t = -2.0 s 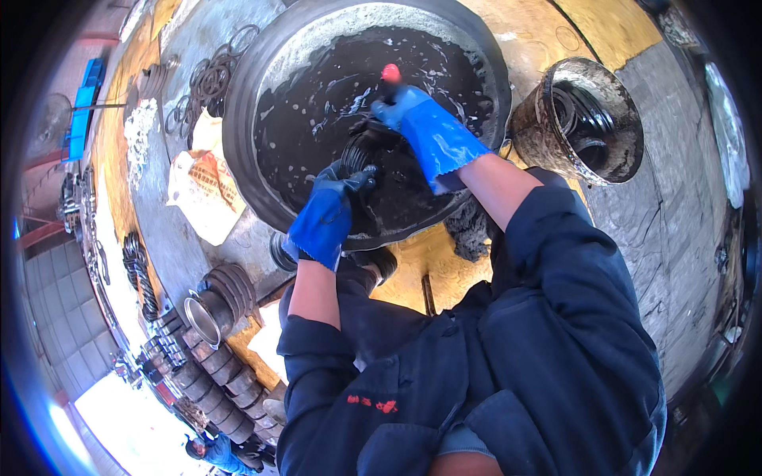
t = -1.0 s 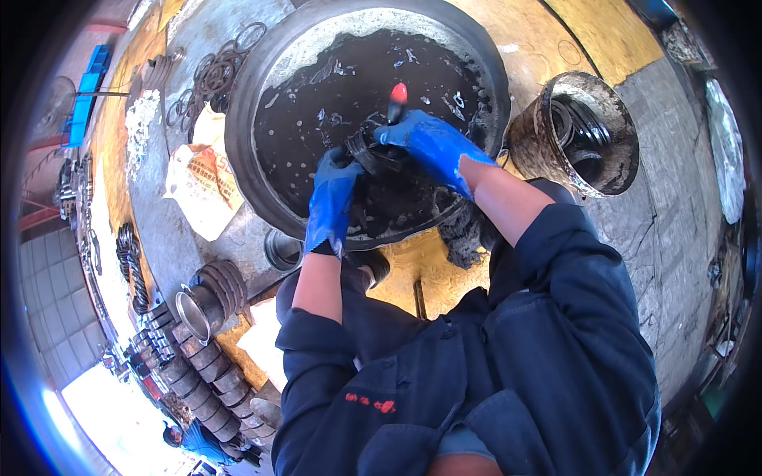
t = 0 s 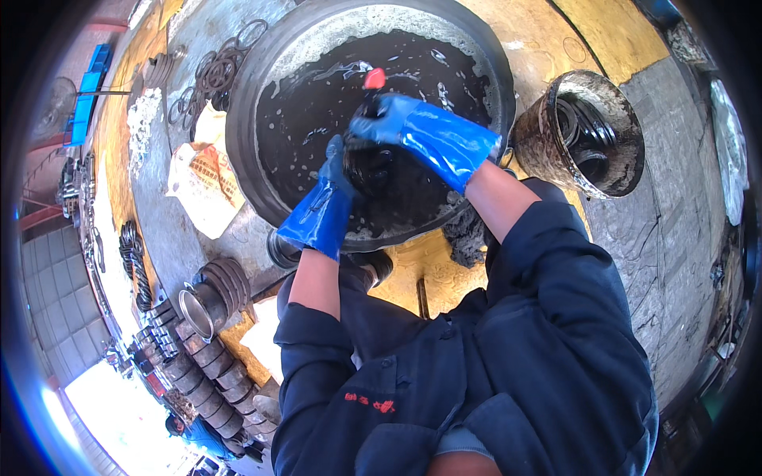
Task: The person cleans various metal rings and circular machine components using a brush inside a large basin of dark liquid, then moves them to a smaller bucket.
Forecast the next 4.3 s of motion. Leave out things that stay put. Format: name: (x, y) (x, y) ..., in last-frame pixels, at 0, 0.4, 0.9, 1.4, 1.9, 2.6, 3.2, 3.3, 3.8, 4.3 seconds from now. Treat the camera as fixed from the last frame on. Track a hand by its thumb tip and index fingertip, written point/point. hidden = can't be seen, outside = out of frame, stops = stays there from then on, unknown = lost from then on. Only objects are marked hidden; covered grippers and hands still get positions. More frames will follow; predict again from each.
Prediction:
brush with red-tipped black handle: (373, 112) (414, 98) (371, 152) (409, 186) (377, 128) (418, 110) (389, 102) (370, 123) (364, 125) (410, 104)
bunch of dark metal rings: (368, 162) (380, 143) (348, 154) (369, 166) (358, 172) (377, 160) (350, 170) (352, 173) (351, 176) (379, 156)
left hand: (338, 134)/(370, 136) (375, 148)/(381, 145) (329, 133)/(358, 121) (338, 138)/(366, 136) (362, 184)/(362, 162) (382, 167)/(386, 163) (359, 174)/(364, 166) (357, 186)/(357, 173) (349, 187)/(346, 169) (387, 168)/(389, 161)
right hand: (354, 127)/(358, 125) (398, 100)/(411, 100) (355, 151)/(359, 141) (407, 192)/(404, 180) (361, 137)/(364, 135) (400, 106)/(412, 103) (376, 103)/(376, 106) (357, 136)/(354, 136) (351, 135)/(356, 133) (395, 103)/(409, 100)

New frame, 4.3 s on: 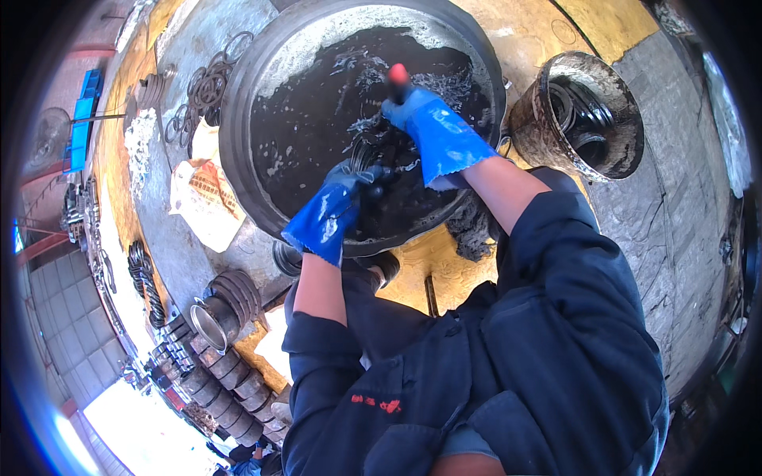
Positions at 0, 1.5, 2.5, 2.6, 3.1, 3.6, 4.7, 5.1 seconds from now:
brush with red-tipped black handle: (396, 104) (385, 105) (365, 116) (381, 99) (388, 107) (423, 69) (369, 111) (413, 79)
bunch of dark metal rings: (370, 159) (360, 164) (344, 169) (353, 163) (369, 160) (381, 132) (357, 165) (376, 141)
left hand: (379, 172)/(381, 163) (368, 178)/(371, 167) (344, 189)/(345, 178) (347, 184)/(350, 174) (370, 175)/(375, 166) (385, 162)/(388, 152) (359, 178)/(360, 162) (384, 154)/(384, 142)
right hand: (381, 105)/(396, 100) (373, 114)/(386, 109) (349, 121)/(358, 116) (357, 109)/(365, 107) (375, 111)/(388, 105) (400, 72)/(411, 71) (356, 121)/(366, 117) (395, 85)/(401, 84)

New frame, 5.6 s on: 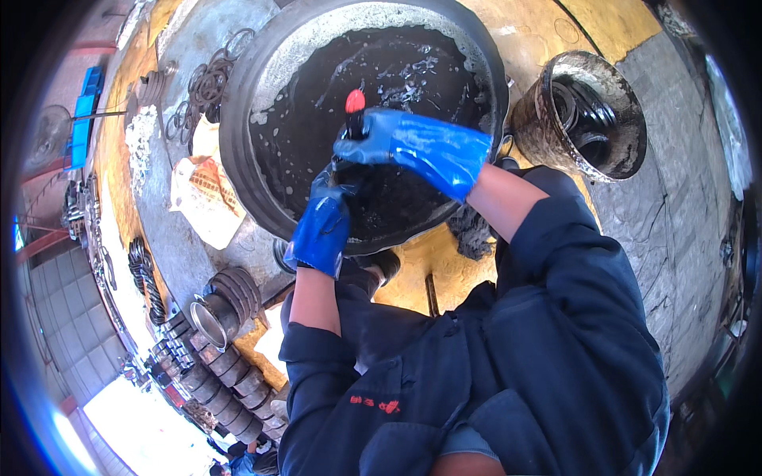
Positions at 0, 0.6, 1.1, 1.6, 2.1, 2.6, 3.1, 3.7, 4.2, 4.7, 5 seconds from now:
brush with red-tipped black handle: (352, 136) (363, 112) (427, 66) (350, 133) (352, 123) (414, 68) (353, 120) (350, 131) (416, 73) (354, 120) (375, 105)
bunch of dark metal rings: (351, 178) (357, 165) (375, 124) (345, 177) (347, 171) (380, 145) (346, 177) (348, 177) (378, 145) (344, 172) (350, 159)
left hand: (364, 172)/(366, 157) (363, 177)/(364, 164) (385, 147)/(386, 137) (351, 178)/(355, 165) (347, 187)/(350, 172) (388, 155)/(387, 146) (347, 187)/(348, 174) (360, 179)/(361, 160) (384, 157)/(386, 142) (355, 174)/(361, 161) (351, 177)/(355, 164)
right hand: (344, 148)/(349, 143) (349, 125)/(355, 120) (406, 67)/(417, 67) (339, 143)/(346, 138) (336, 136)/(342, 127) (399, 68)/(407, 71) (336, 130)/(343, 131) (339, 138)/(348, 134) (397, 74)/(407, 76) (345, 127)/(351, 127) (351, 111)/(363, 109)

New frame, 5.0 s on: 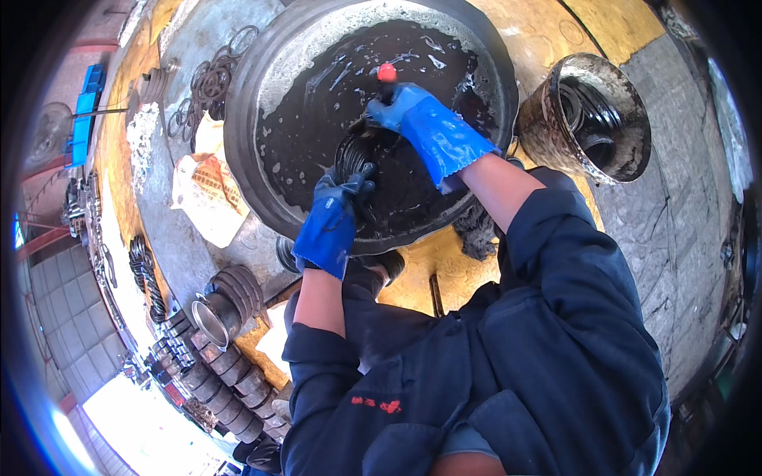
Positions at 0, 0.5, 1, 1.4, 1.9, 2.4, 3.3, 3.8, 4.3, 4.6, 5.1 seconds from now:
brush with red-tipped black handle: (385, 104) (389, 103) (436, 61) (359, 127) (350, 134) (420, 70) (377, 101) (403, 100) (426, 69) (361, 126) (372, 113)
bunch of dark metal rings: (360, 157) (368, 158) (386, 123) (354, 176) (352, 181) (379, 141) (357, 168) (372, 150) (381, 142) (357, 171) (362, 167)
left hand: (360, 175)/(364, 162) (368, 177)/(374, 166) (397, 150)/(399, 140) (359, 177)/(362, 162) (353, 187)/(352, 172) (388, 158)/(389, 149) (361, 177)/(366, 167) (385, 170)/(387, 164) (387, 151)/(393, 143) (365, 175)/(365, 156) (375, 170)/(376, 152)
right hand: (361, 109)/(372, 107) (374, 110)/(384, 108) (418, 57)/(428, 61) (347, 131)/(351, 129) (342, 138)/(349, 135) (402, 69)/(412, 75) (361, 108)/(366, 109) (391, 102)/(400, 100) (406, 68)/(413, 72) (348, 131)/(356, 130) (356, 122)/(365, 119)

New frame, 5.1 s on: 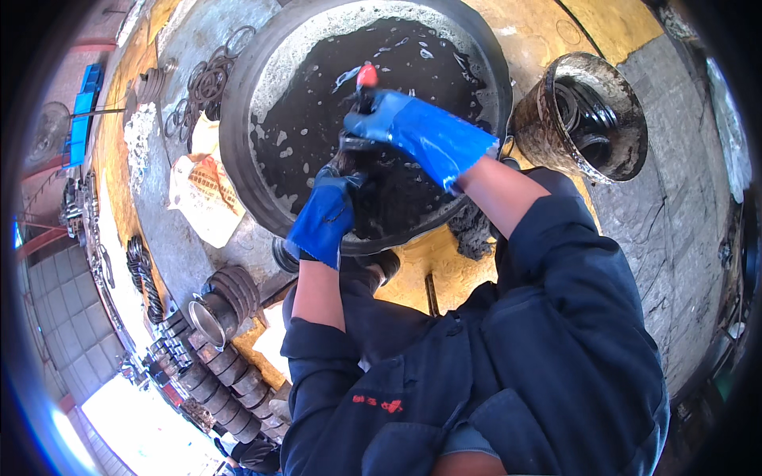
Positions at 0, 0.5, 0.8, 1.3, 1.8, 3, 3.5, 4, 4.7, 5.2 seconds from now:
brush with red-tipped black handle: (362, 115) (420, 62) (406, 76) (378, 101) (388, 102) (365, 141) (455, 146) (448, 144) (432, 146) (439, 147)
bunch of dark metal rings: (352, 170) (371, 135) (364, 151) (352, 166) (368, 165) (320, 154) (331, 162) (352, 206) (345, 206) (318, 174)
left hand: (365, 173)/(367, 154) (380, 147)/(381, 134) (370, 162)/(377, 154) (357, 180)/(361, 167) (380, 178)/(385, 169) (316, 146)/(330, 132) (313, 145)/(343, 136) (344, 198)/(369, 188) (318, 199)/(346, 186) (274, 162)/(311, 142)
right hand: (346, 125)/(356, 122) (402, 60)/(412, 63) (387, 77)/(394, 80) (353, 107)/(365, 105) (375, 105)/(389, 102) (350, 158)/(351, 150) (433, 145)/(440, 132) (433, 148)/(439, 135) stops

